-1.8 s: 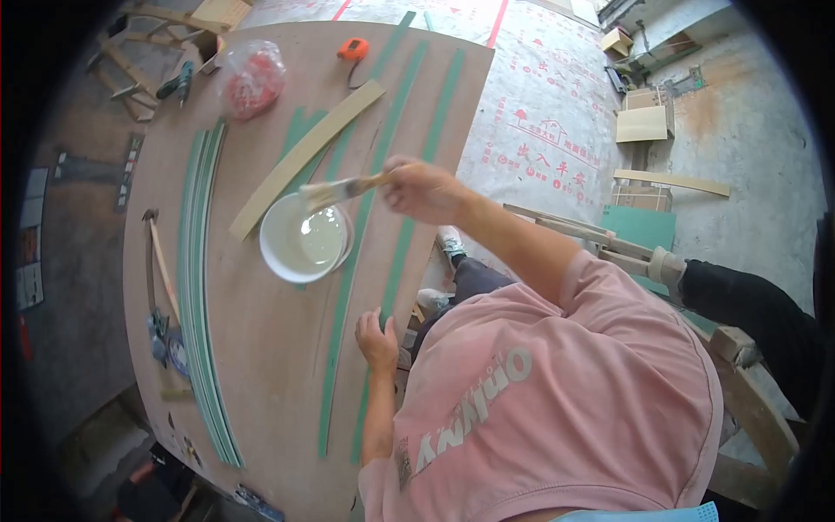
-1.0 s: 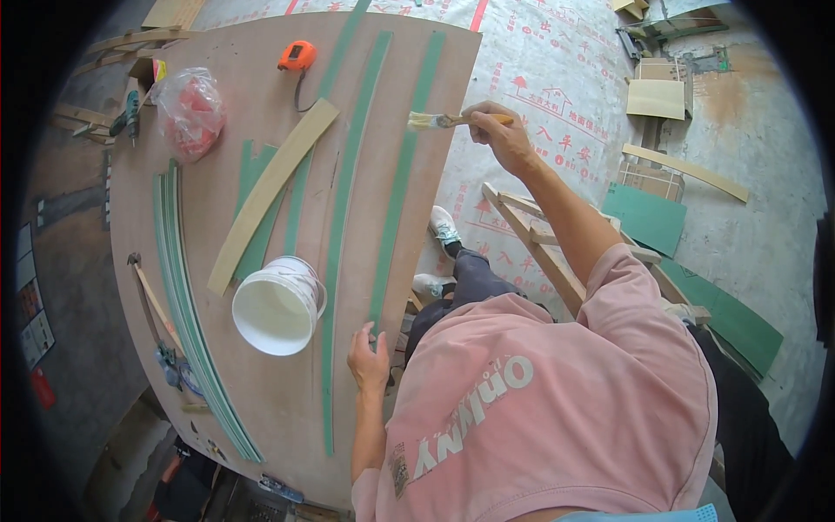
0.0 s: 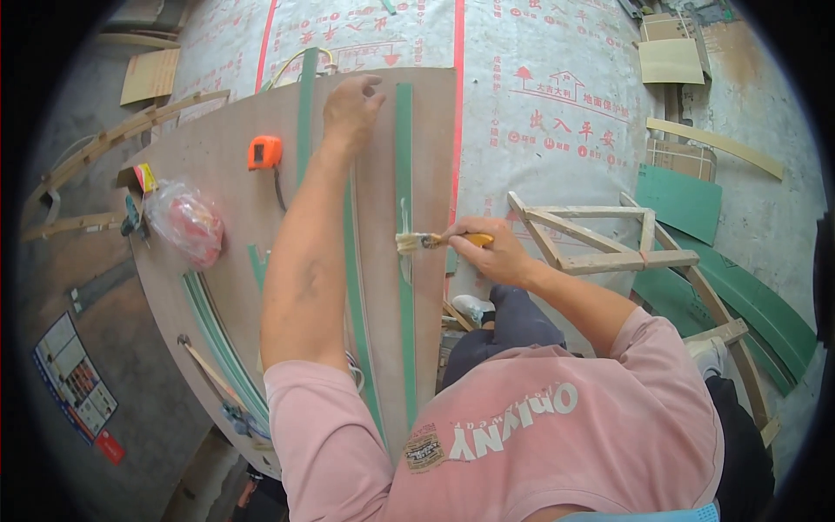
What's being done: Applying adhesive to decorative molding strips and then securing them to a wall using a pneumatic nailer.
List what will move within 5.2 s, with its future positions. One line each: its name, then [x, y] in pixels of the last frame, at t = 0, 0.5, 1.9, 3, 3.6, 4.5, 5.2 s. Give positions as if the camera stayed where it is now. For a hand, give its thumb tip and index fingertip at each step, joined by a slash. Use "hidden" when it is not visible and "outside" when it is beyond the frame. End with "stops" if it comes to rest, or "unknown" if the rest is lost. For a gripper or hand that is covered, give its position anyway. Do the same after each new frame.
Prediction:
wooden-handled glue brush: [441, 240] hidden [435, 149] [442, 113] [436, 208] [438, 167] [457, 81]
long green molding strip: [406, 294] [404, 290] [419, 289] [426, 280] [427, 283] [424, 305] [421, 289]
left hand: [378, 91]/[375, 81] [397, 76]/[393, 77] [415, 426]/[392, 419] [417, 413]/[404, 412] [419, 411]/[405, 410] [420, 402]/[406, 409] [419, 404]/[407, 413]

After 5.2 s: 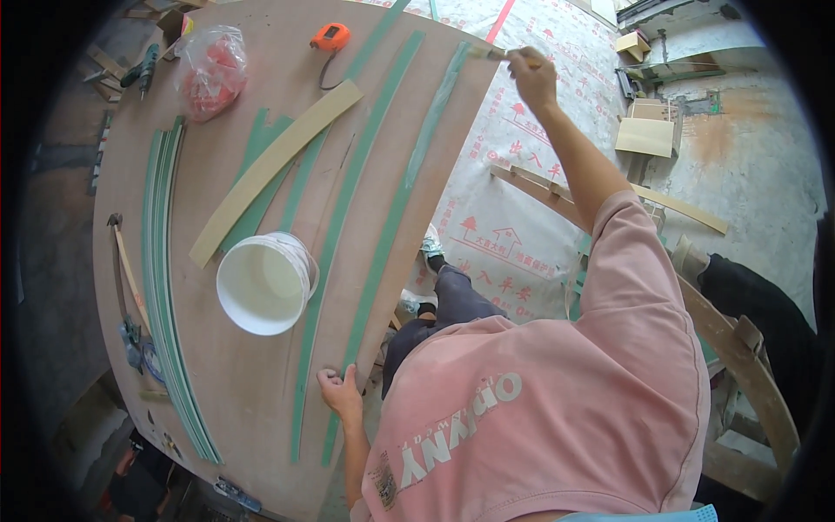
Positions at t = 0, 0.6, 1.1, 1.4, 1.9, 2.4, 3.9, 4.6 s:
wooden-handled glue brush: [504, 56] [500, 47] [427, 203] [447, 157] [265, 281] [270, 255] [389, 336] [405, 271]
long green molding strip: [390, 232] [393, 222] [377, 257] [374, 277] [357, 330] [357, 327] [369, 316] [368, 314]
left hand: [351, 366]/[335, 374] [349, 372]/[334, 378] [352, 367]/[335, 375] [353, 362]/[339, 365] [352, 381]/[356, 382] [355, 413]/[355, 408] [347, 396]/[331, 389] [346, 395]/[332, 389]
right hand: [509, 53]/[507, 56] [506, 44]/[501, 47] [440, 206]/[438, 202] [456, 165]/[457, 161] [262, 287]/[267, 274] [266, 232]/[287, 236] [405, 339]/[398, 330] [421, 279]/[413, 270]

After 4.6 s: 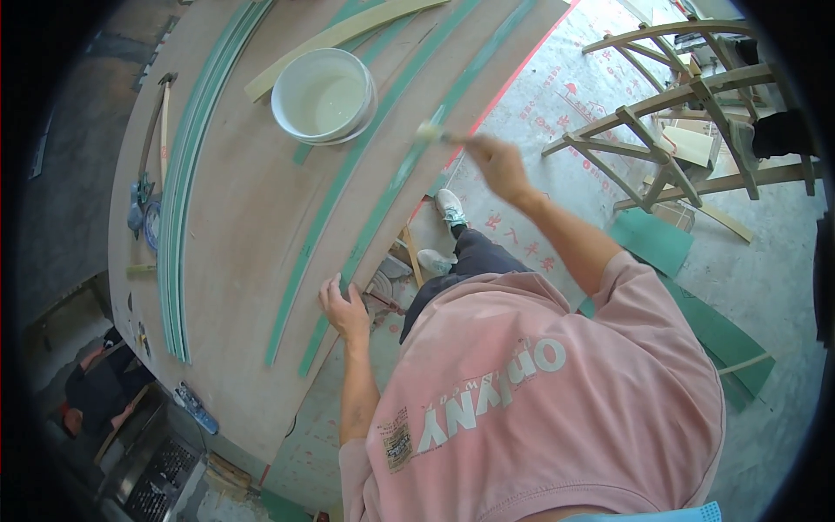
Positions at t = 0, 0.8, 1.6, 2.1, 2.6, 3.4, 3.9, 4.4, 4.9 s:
wooden-handled glue brush: [455, 138] [486, 95] [481, 96] [458, 111] [331, 92] [357, 96] [409, 142] [394, 250] [406, 223]
long green molding strip: [411, 161] [416, 149] [423, 141] [414, 146] [414, 152] [400, 170] [393, 186] stops
left hand: [351, 286]/[337, 276] [348, 287]/[336, 279] [350, 288]/[337, 281] [347, 285]/[334, 278] [386, 229]/[368, 217] [359, 294]/[344, 290] [347, 293]/[331, 287] stops
right hand: [470, 149]/[463, 140] [499, 111]/[498, 109] [497, 102]/[492, 96] [482, 129]/[478, 114] [334, 97]/[334, 91] [397, 95]/[392, 89] [459, 139]/[448, 143] [412, 258]/[405, 250] [423, 231]/[416, 222]

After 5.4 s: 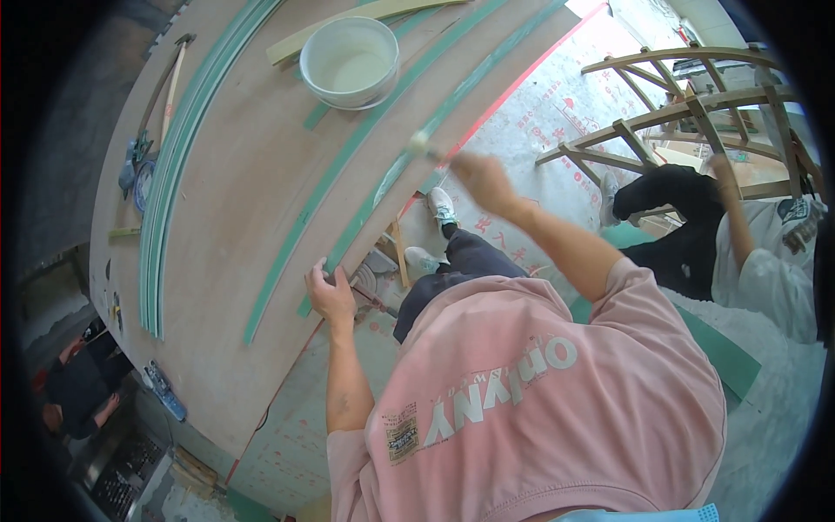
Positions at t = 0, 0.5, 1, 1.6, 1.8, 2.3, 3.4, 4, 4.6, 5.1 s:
wooden-handled glue brush: [441, 158] [482, 109] [499, 84] [510, 83] [523, 72] [515, 80] [378, 240] [350, 72] [387, 51] [389, 47]
long green molding strip: [408, 154] [416, 146] [418, 143] [422, 139] [423, 139] [422, 142] [404, 164] [418, 148] stops
left hand: [339, 267]/[323, 259] [339, 268]/[323, 261] [339, 271]/[322, 263] [339, 270]/[323, 262] [340, 269]/[324, 261] [340, 271]/[325, 263] [329, 275]/[314, 265] [386, 331]/[382, 327] [377, 334]/[372, 331] [328, 313]/[316, 315]
right hand: [454, 168]/[451, 161] [491, 120]/[488, 112] [511, 98]/[507, 89] [531, 97]/[518, 90] [537, 83]/[527, 75] [529, 95]/[518, 86] [412, 248]/[393, 245] [347, 62]/[346, 61] [417, 46]/[407, 50] [417, 47]/[412, 52]

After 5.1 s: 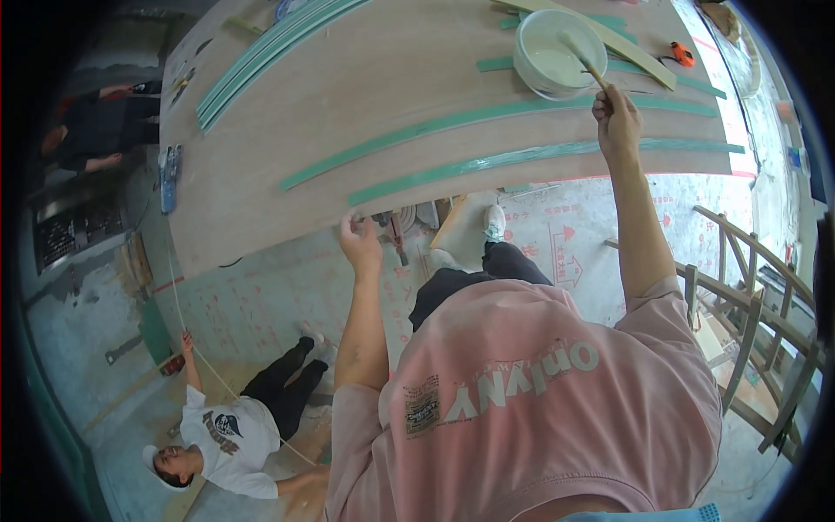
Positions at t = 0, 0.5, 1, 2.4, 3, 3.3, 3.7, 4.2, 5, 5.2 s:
wooden-handled glue brush: [590, 68] [544, 145] [413, 203] [370, 219] [434, 194] [441, 199] [385, 216] [424, 197] [504, 179] [461, 199]
long green molding strip: [535, 154] [529, 153] [495, 161] stops
left hand: [369, 218]/[356, 212] [359, 201]/[347, 192] [353, 221]/[348, 206] [339, 275]/[339, 267] stops
right hand: [610, 87]/[602, 86] [575, 169]/[562, 175] [422, 223]/[426, 211] [378, 236]/[380, 226] [439, 221]/[441, 208] [449, 224]/[446, 207] [394, 240]/[392, 222] [428, 221]/[424, 203] [499, 206]/[498, 192] [464, 226]/[462, 212]

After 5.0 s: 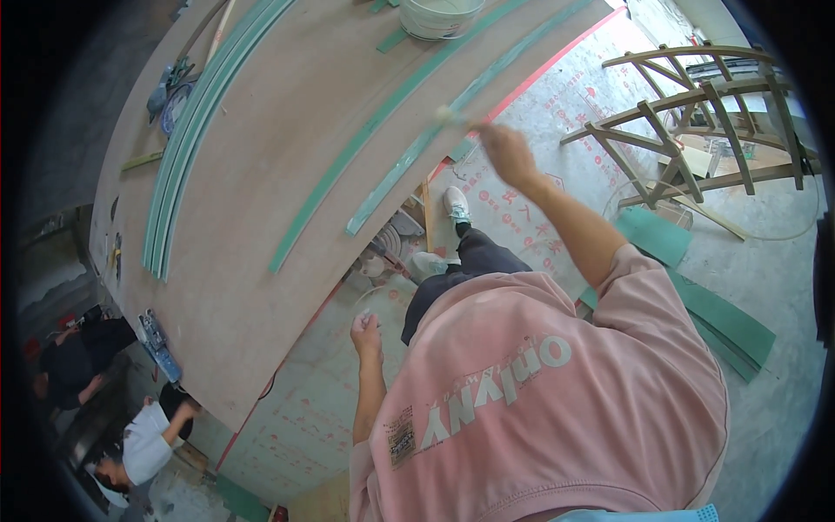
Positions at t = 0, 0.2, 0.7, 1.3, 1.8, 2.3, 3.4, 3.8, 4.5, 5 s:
wooden-handled glue brush: [468, 123] [444, 166] [507, 98] [495, 100] [494, 109] [367, 249] [464, 40] [427, 13] [457, 10] [457, 10]
long green molding strip: [444, 117] [444, 117] [444, 117] [444, 117] [444, 117] [444, 117] [444, 117] [490, 77] [514, 55] [573, 2]
left hand: [375, 315]/[370, 310] [376, 317]/[372, 313] [377, 315]/[372, 311] [383, 312]/[377, 309] [383, 324]/[378, 321] [384, 339]/[380, 334] [393, 292]/[383, 284] [445, 156]/[422, 131] [443, 128]/[432, 96] [513, 77]/[474, 23]
right hand: [481, 147]/[471, 137] [464, 186]/[453, 176] [519, 111]/[514, 102] [504, 113]/[500, 110] [508, 122]/[500, 112] [389, 256]/[378, 246] [492, 54]/[498, 47] [431, 10]/[430, 9] [565, 55]/[559, 63] [578, 8]/outside

